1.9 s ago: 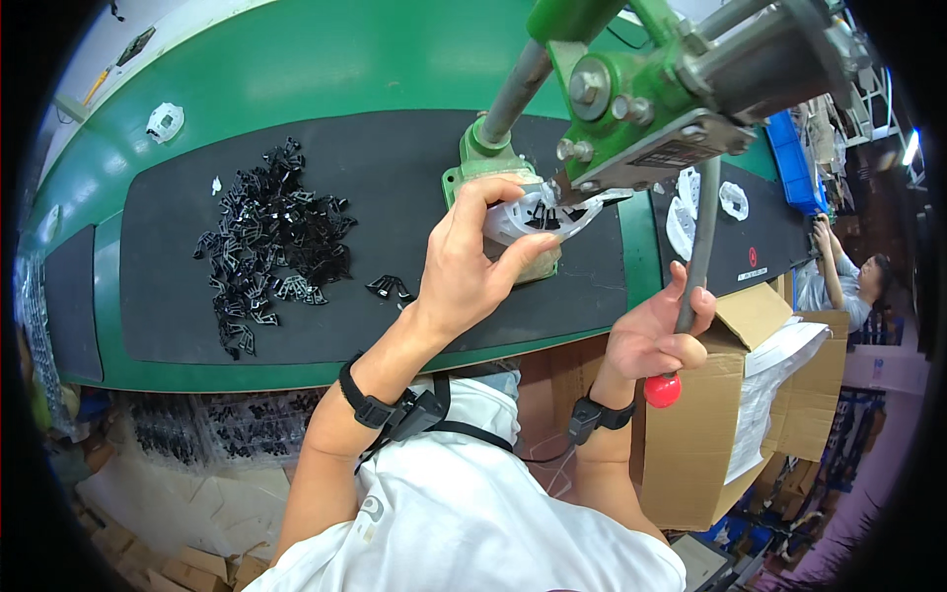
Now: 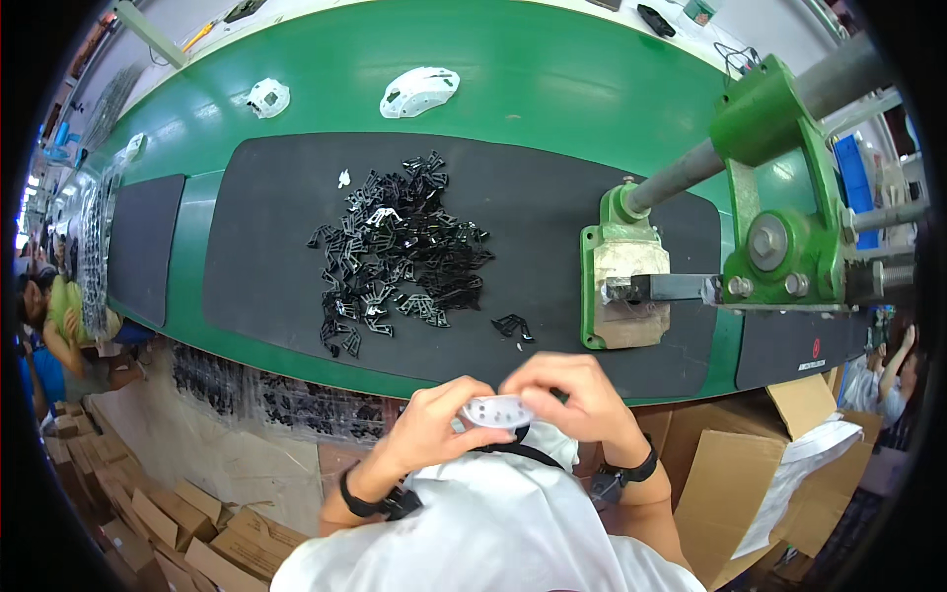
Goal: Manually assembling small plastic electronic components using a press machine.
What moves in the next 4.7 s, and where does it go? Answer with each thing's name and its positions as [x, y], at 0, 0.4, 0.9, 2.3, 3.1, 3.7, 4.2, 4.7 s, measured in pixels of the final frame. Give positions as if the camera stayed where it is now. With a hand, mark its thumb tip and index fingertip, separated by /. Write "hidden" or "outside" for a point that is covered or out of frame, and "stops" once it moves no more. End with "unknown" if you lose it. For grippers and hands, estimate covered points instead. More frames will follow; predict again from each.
white plastic mouse shell: [497, 411] [461, 366] [500, 361] [590, 369] [670, 298] stops
black plastic button piece: [512, 327] [518, 341] [501, 377] [598, 374] [677, 298] stops
press lever with red knob: [891, 216] [891, 216] [891, 216] [891, 216] [891, 216] [895, 308] [886, 380] [814, 405]
left hand: [507, 445]/[497, 397] [469, 397]/[441, 359] [507, 385]/[485, 353] [582, 399]/[586, 333] [663, 328]/[669, 270] [670, 326]/[661, 273] stops
right hand: [515, 400]/[510, 387] [518, 340]/[528, 327] [514, 378]/[509, 355] [610, 394]/[615, 337] [709, 320]/[740, 288] unknown

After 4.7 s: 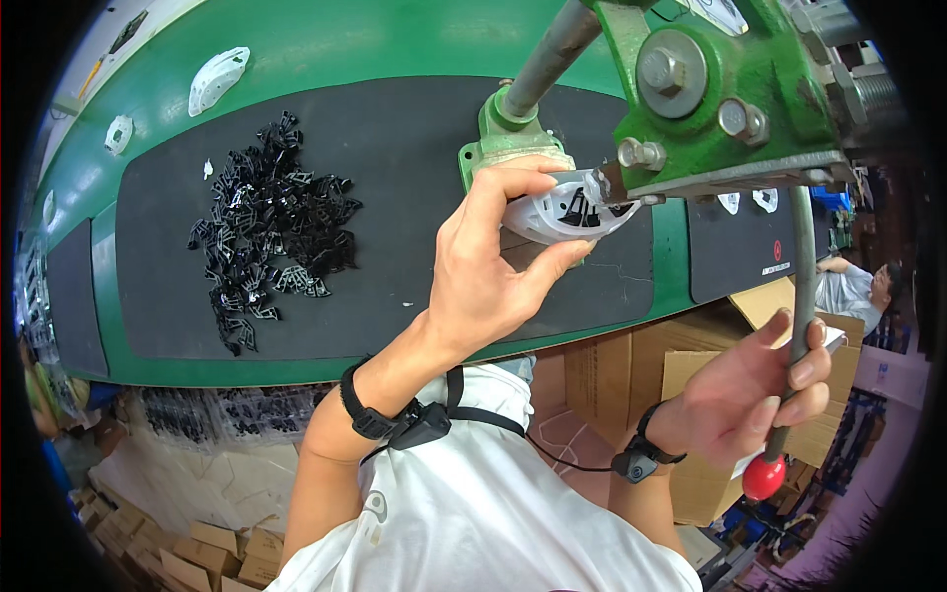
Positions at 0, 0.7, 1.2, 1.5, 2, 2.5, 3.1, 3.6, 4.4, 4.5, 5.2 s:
white plastic mouse shell: [570, 209] [574, 213] [604, 228] [408, 177] [280, 46] [197, 67] stops
white plastic mouse shell: [728, 201] [728, 201] [728, 201] [728, 201] [719, 169] [497, 369] [387, 370] [401, 313] [443, 352] [452, 362] [429, 341]
black plastic button piece: hidden hidden hidden hidden hidden hidden [356, 198] [444, 273] [447, 326] [445, 341] [451, 369]
press lever with red knob: [800, 326] [746, 300] hidden [847, 51] stops
left hand: [579, 248]/[551, 181] [580, 247]/[549, 183] [571, 249]/[559, 198] [400, 204]/[371, 150] [265, 29]/[246, 28] [408, 415]/[396, 323] [337, 360]/[354, 337] [362, 337]/[356, 299] [444, 385]/[425, 332] [444, 404]/[424, 336] [431, 389]/[417, 317]
right hand: [768, 405]/[781, 407] [692, 392]/[695, 360] unknown

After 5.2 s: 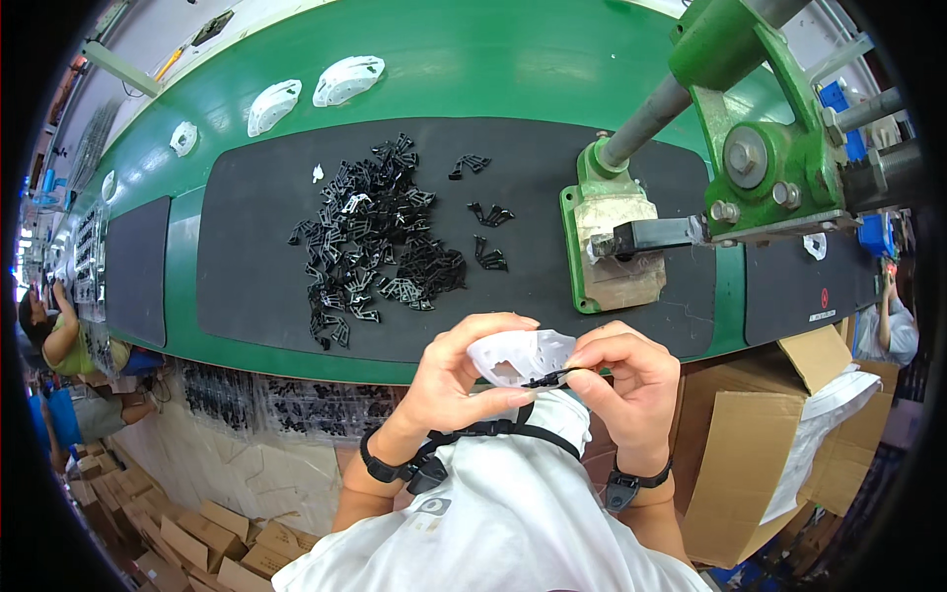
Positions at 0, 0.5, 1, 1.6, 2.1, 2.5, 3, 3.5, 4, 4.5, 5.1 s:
white plastic mouse shell: [521, 357] [522, 358] [526, 361] [646, 281] [662, 251] [660, 251] [650, 248] [651, 251] [651, 254] [651, 253] [670, 271]
black plastic button piece: [547, 379] [552, 359] [544, 373] [647, 283] [668, 250] [665, 253] [659, 245] [664, 251] [665, 254] [659, 255] [683, 282]
press lever with red knob: [867, 111] [867, 111] [867, 111] [867, 111] hidden hidden hidden [881, 318] [821, 336] [789, 315] hidden
left hand: [525, 396]/[523, 331] [525, 394]/[523, 334] [533, 406]/[525, 362] [627, 306]/[630, 259] [660, 279]/[653, 228] [652, 276]/[650, 231] [655, 274]/[638, 225] [658, 283]/[642, 226] [658, 284]/[643, 229] [655, 281]/[639, 232] [663, 301]/[657, 265]
right hand: [566, 374]/[574, 357] [574, 349]/[590, 336] [562, 350]/[583, 321] [663, 278]/[675, 259] [692, 257]/[722, 230] [781, 258]/[809, 229] unknown

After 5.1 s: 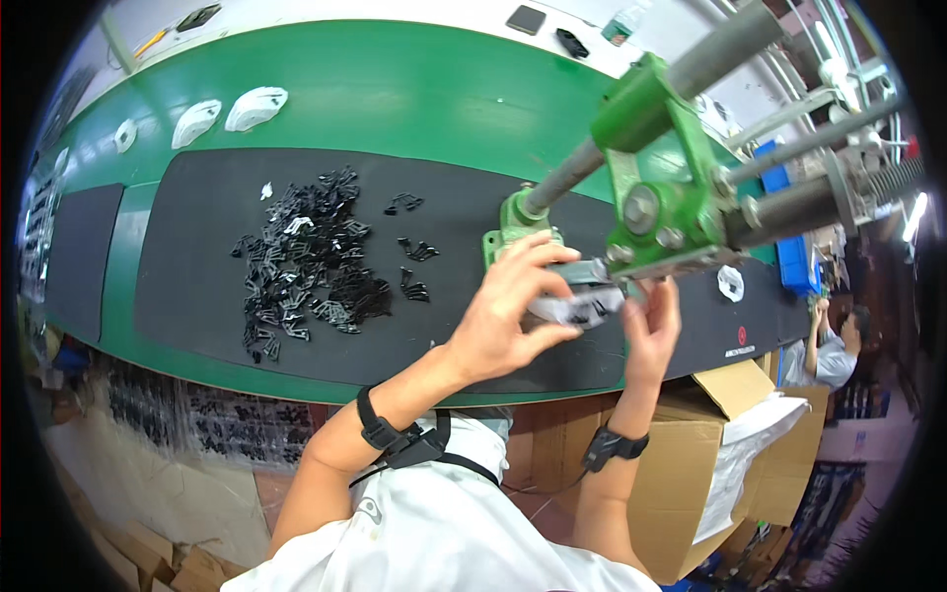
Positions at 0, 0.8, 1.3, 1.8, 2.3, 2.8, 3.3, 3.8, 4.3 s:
white plastic mouse shell: [577, 303] [291, 90] [313, 83] stops
white plastic mouse shell: [729, 283] [729, 283] [728, 269] [714, 288] [677, 315] [403, 394] [370, 373] [400, 352] [400, 350]
black plastic button piece: [413, 287] [413, 287] [413, 287] [413, 287] [413, 287] [413, 287] [421, 300] [415, 353] [409, 359]
left hand: [569, 329]/[561, 296] [266, 80]/[262, 67] [330, 208]/[341, 153] [420, 398]/[434, 384] [484, 424]/[492, 405] [389, 414]/[378, 392] [375, 405]/[357, 390] [412, 389]/[396, 376] [410, 385]/[395, 375]
right hand: [627, 301]/[653, 263] [689, 290]/[694, 275] [696, 281]/[705, 268] [691, 279]/[700, 280] [662, 333]/[668, 339] [451, 395]/[448, 372] [422, 310]/[415, 289] [434, 360]/[439, 344] [429, 363]/[433, 350]

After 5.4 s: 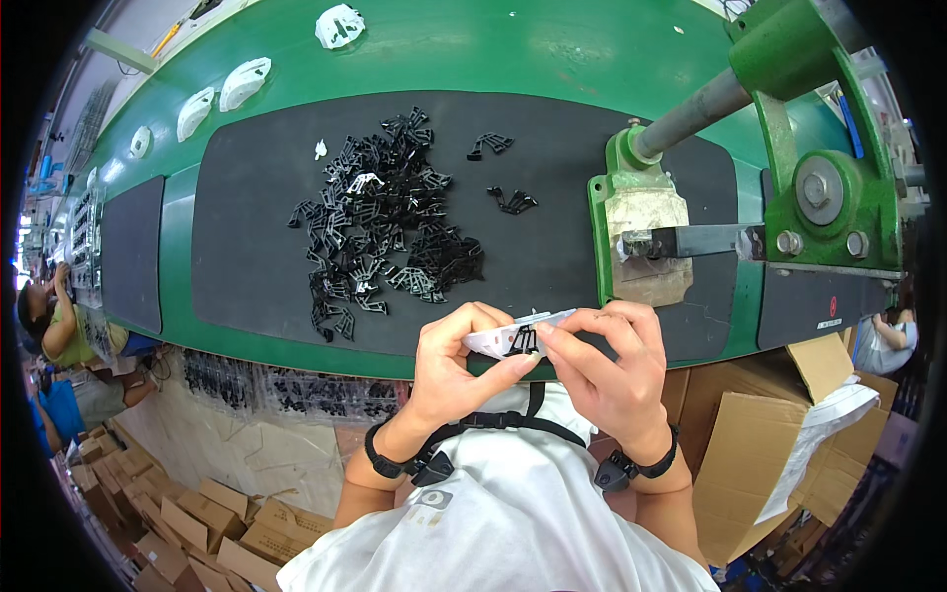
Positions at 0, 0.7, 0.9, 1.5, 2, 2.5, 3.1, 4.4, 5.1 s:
white plastic mouse shell: [518, 334] [590, 326] [623, 316] [679, 264] [675, 261] [689, 265] stops
black plastic button piece: [522, 340] [594, 335] [630, 325] [683, 264] [682, 260] [699, 266] [696, 254] [702, 261] [700, 262]
press lever with red knob: hidden hidden hidden hidden hidden hidden hidden [845, 378] [809, 344]
left hand: [531, 362]/[504, 350] [586, 365]/[562, 338] [618, 358]/[602, 319] [672, 295]/[665, 231] [672, 288]/[669, 230] [682, 290]/[680, 232] [690, 287]/[673, 224] [695, 289]/[679, 232] [695, 288]/[680, 230]
right hand: [560, 348]/[550, 330] [616, 346]/[619, 325] [634, 332]/[640, 315] [686, 290]/[701, 258] [695, 288]/[710, 255] [718, 285]/[736, 255] [868, 310]/[898, 271] [811, 392]/[823, 419] [767, 345]/[784, 381]

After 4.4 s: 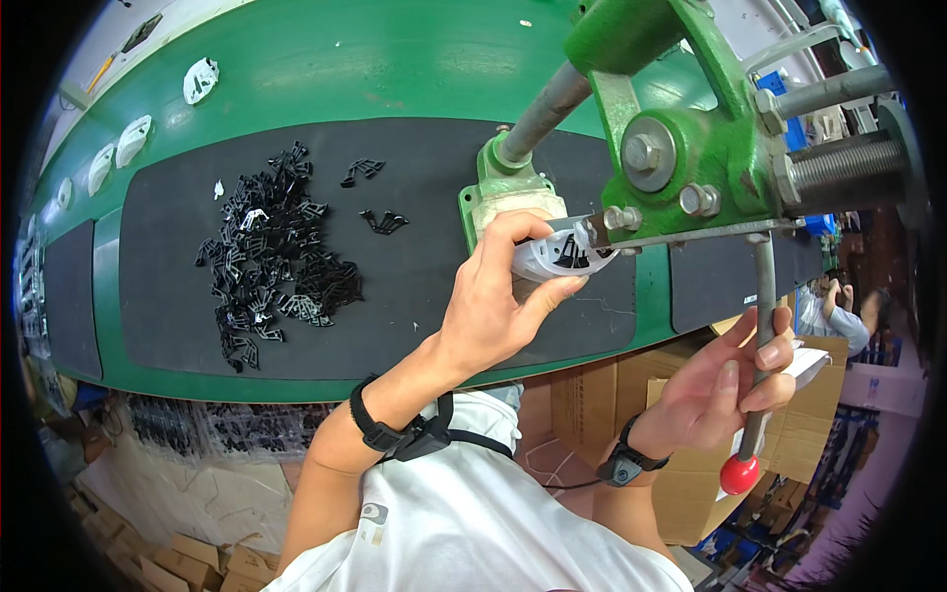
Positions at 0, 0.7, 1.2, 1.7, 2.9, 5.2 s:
white plastic mouse shell: [564, 252] [563, 253] [567, 248] [287, 98] [292, 86] hidden
press lever with red knob: [764, 348] [720, 319] [853, 203] [688, 14] [688, 14] hidden
white packing sheet: [792, 377] [792, 377] [792, 377] [792, 377] [757, 414] [526, 443]
left hand: [573, 282]/[542, 228] [573, 282]/[543, 226] [559, 277]/[542, 228] [253, 83]/[276, 85] [298, 274]/[319, 272] [480, 301]/[489, 304]
right hand: [726, 368]/[747, 392] [669, 327]/[692, 361] [873, 263]/[894, 198] [714, 338]/[721, 321] [723, 404]/[727, 411] [497, 432]/[499, 432]

